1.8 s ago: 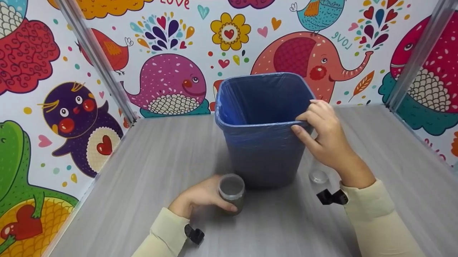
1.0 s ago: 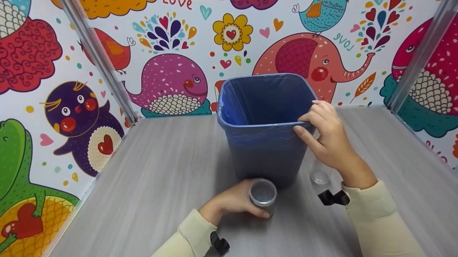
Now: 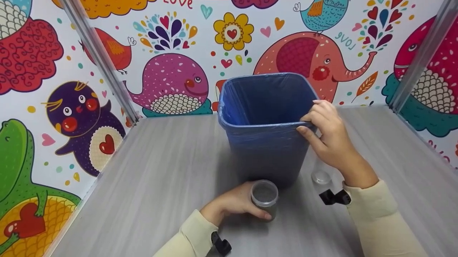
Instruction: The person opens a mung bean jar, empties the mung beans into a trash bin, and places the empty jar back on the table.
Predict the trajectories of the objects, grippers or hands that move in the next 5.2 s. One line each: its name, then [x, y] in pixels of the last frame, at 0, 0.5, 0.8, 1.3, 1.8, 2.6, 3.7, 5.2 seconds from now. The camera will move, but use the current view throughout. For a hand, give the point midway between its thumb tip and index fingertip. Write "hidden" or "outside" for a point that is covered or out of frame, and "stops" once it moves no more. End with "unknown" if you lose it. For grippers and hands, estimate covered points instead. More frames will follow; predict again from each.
right hand: [299, 128] [299, 126] [287, 156] [260, 192] [256, 199] [253, 200] [254, 202] [253, 204]

